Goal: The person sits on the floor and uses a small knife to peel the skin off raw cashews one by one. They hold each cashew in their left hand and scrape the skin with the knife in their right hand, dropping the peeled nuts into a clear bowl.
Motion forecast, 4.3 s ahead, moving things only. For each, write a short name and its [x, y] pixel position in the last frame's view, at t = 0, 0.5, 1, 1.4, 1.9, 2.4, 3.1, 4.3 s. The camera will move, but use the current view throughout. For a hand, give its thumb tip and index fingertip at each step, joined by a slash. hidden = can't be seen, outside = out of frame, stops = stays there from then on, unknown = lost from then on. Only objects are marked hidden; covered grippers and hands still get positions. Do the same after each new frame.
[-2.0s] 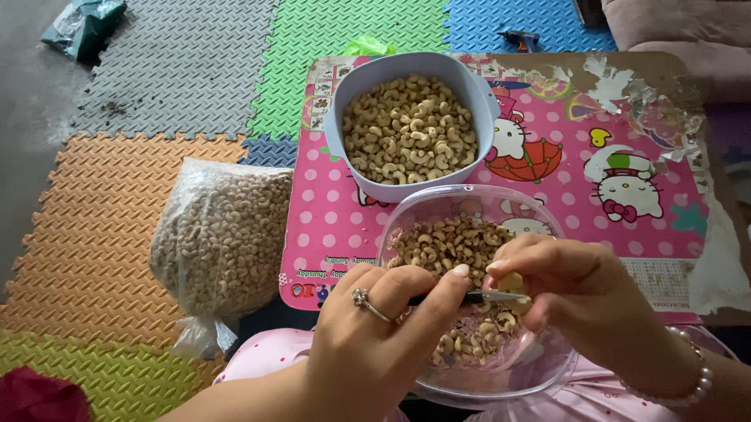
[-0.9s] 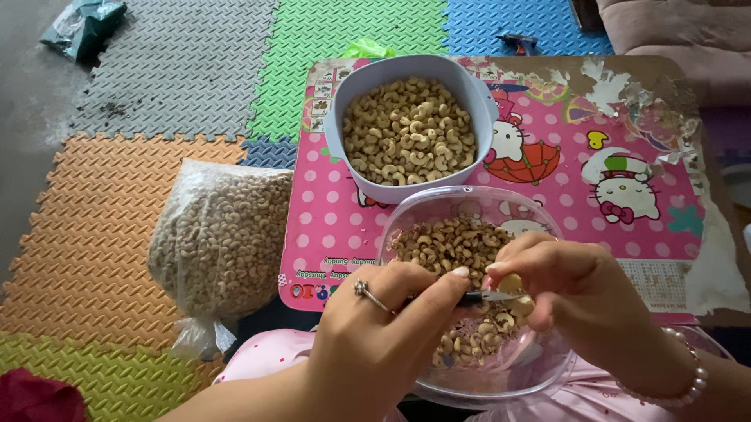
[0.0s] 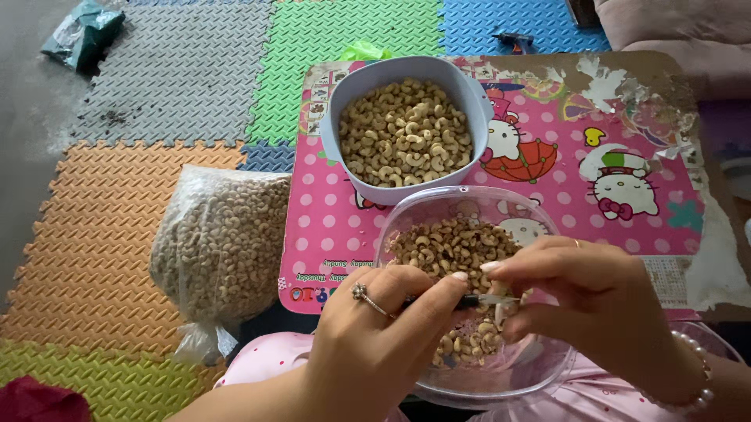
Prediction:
left hand: [464, 305]/[459, 283] [461, 309]/[460, 291] [459, 309]/[461, 291] [454, 303]/[461, 292] [449, 296]/[450, 284] [446, 291]/[449, 282] [436, 287]/[450, 278] [464, 300]/[449, 266]
right hand: [499, 334]/[496, 274] [497, 327]/[499, 273] [493, 328]/[497, 277] [492, 327]/[495, 275] [490, 315]/[496, 268] [483, 320]/[493, 272] [479, 315]/[493, 268] [487, 325]/[493, 269]

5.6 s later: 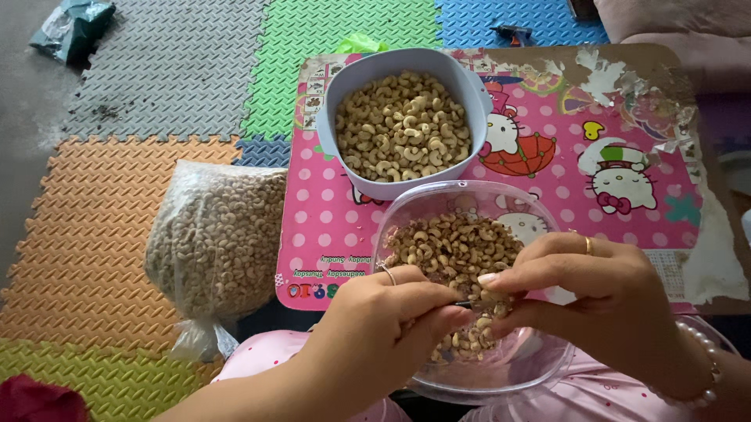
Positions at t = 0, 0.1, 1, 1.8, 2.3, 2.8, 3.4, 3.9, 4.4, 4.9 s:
small black-handled knife: [452, 305] [452, 305] [467, 305] [464, 301] [465, 297] [463, 295] [459, 298] [459, 288] stops
cashew nut: [498, 301] [497, 300] [504, 287] [503, 283] stops
left hand: [465, 312]/[458, 311] [466, 314]/[461, 315] [471, 307]/[464, 289] [465, 306]/[461, 291] [462, 298]/[461, 293] [453, 294]/[460, 286] [460, 301]/[458, 290] [455, 285]/[450, 277] [459, 294]/[454, 283] [465, 294]/[458, 280]
right hand: [490, 330]/[493, 287] [491, 330]/[492, 284] [504, 313]/[512, 274] [503, 312]/[506, 267] [500, 313]/[504, 266] [499, 311]/[508, 265] [496, 308]/[500, 265] [492, 317]/[495, 266] [497, 317]/[500, 267] [498, 310]/[500, 264]

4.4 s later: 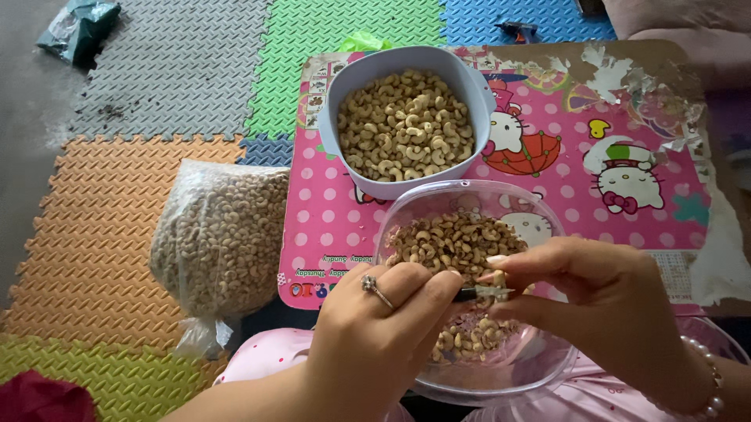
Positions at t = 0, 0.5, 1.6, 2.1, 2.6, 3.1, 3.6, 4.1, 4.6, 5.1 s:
small black-handled knife: [462, 294] [463, 294] [459, 298] [445, 296] [410, 261] [408, 254] [407, 241] [415, 253] [459, 274] [480, 296]
cashew nut: hidden hidden hidden hidden hidden hidden hidden [471, 264] [497, 267] [519, 275]
left hand: [459, 296]/[455, 284] [466, 296]/[459, 282] [463, 306]/[461, 295] [456, 303]/[453, 298] [429, 264]/[429, 271] [421, 258]/[426, 267] [417, 248]/[419, 255] [424, 259]/[432, 255] [460, 286]/[463, 268] [478, 302]/[472, 291]
right hand: [499, 319]/[503, 268] [500, 312]/[503, 266] [500, 312]/[497, 279] [503, 285]/[498, 260] [489, 298]/[512, 315] [470, 245]/[479, 241] [434, 266]/[402, 255] [485, 277]/[458, 251] [498, 289]/[482, 255] [522, 297]/[557, 273]

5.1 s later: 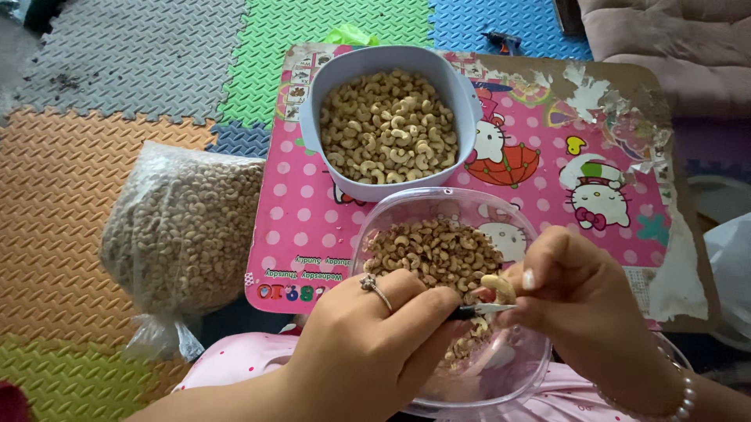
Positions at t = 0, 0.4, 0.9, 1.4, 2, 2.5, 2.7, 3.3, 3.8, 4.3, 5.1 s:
small black-handled knife: [462, 312] [452, 302] [457, 311] [458, 302] [444, 287] [460, 315] [458, 311] [449, 305] stops
left hand: [461, 318]/[454, 305] [452, 307]/[443, 300] [446, 313]/[451, 302] [463, 308]/[440, 304] [445, 290]/[419, 309] [449, 318]/[448, 312] [453, 312]/[444, 309] [447, 312]/[446, 296] [451, 308]/[434, 307] [452, 318]/[443, 296] [453, 317]/[434, 335]
right hand: [501, 310]/[537, 288] [497, 309]/[537, 299] [504, 306]/[540, 303] [502, 303]/[538, 302] [499, 316]/[535, 314] [508, 312]/[551, 303] [508, 307]/[552, 307] [506, 294]/[487, 260] [493, 314]/[479, 270] [500, 326]/[490, 278] [494, 327]/[483, 281]

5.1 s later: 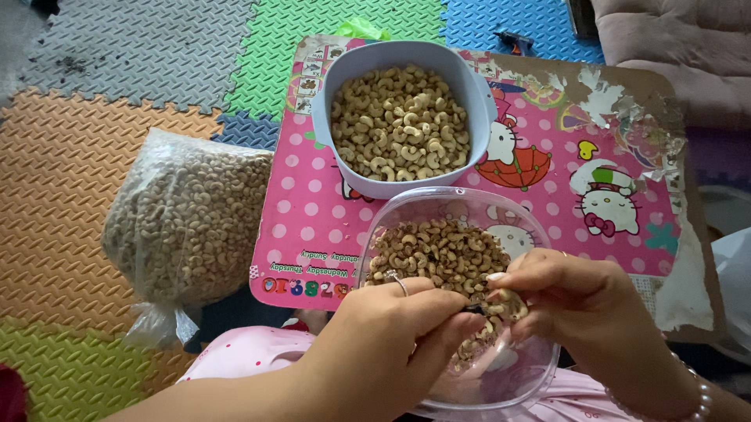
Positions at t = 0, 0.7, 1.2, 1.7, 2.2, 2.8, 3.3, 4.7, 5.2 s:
small black-handled knife: [469, 309] [470, 312] [470, 313] [475, 322] [478, 329] [481, 326] [477, 322] [479, 335] [475, 324]
cashew nut: [507, 301] [506, 299] [507, 305] [511, 312] [515, 309] [521, 305] [505, 301] [524, 321] [519, 322]
left hand: [471, 321]/[449, 337] [477, 326]/[479, 354] [471, 321]/[449, 324] [476, 332]/[459, 320] [467, 329]/[470, 326] [472, 325]/[478, 315] [469, 323]/[468, 316] [471, 339]/[470, 323] [474, 331]/[462, 322]
right hand: [508, 332]/[498, 285] [505, 320]/[502, 280] [512, 320]/[508, 287] [509, 331]/[508, 295] [519, 322]/[521, 290] [509, 339]/[517, 285] [507, 314]/[516, 292] [511, 325]/[539, 322] [512, 322]/[537, 324]

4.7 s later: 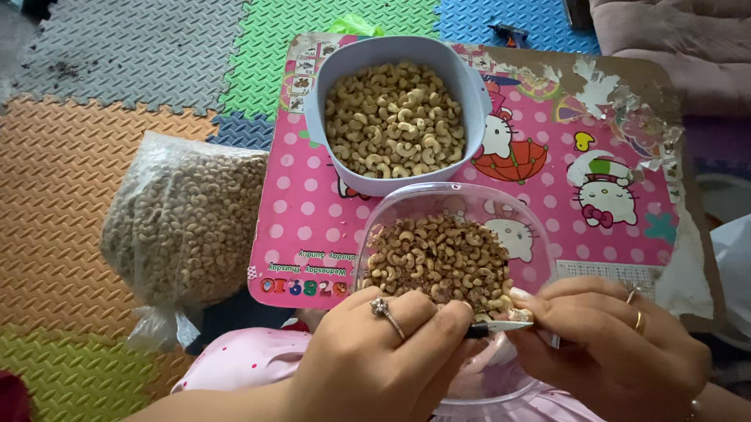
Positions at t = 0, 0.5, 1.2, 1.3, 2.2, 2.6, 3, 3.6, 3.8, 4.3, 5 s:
small black-handled knife: [474, 331] [470, 320] [476, 322] [476, 321] [469, 321] [464, 314] [457, 307] [445, 306] [449, 315] [464, 325] [475, 332]
cashew nut: [520, 315] [516, 316] [527, 322] [525, 321] [518, 311] [514, 306] [506, 300] [478, 303] [482, 310] [500, 311] [528, 313]
left hand: [466, 335]/[465, 319] [469, 326]/[457, 317] [465, 326]/[464, 314] [460, 326]/[462, 310] [459, 322]/[449, 310] [465, 317]/[442, 314] [458, 314]/[429, 326] [478, 329]/[444, 322] [473, 325]/[465, 314] [463, 336]/[479, 290] [479, 344]/[471, 341]
right hand: [508, 319]/[535, 315] [508, 317]/[533, 318] [514, 319]/[543, 316] [510, 321]/[538, 317] [507, 335]/[535, 313] [503, 326]/[528, 309] [500, 318]/[522, 307] [484, 333]/[486, 306] [486, 337]/[487, 305] [506, 293]/[478, 266] [531, 316]/[510, 292]

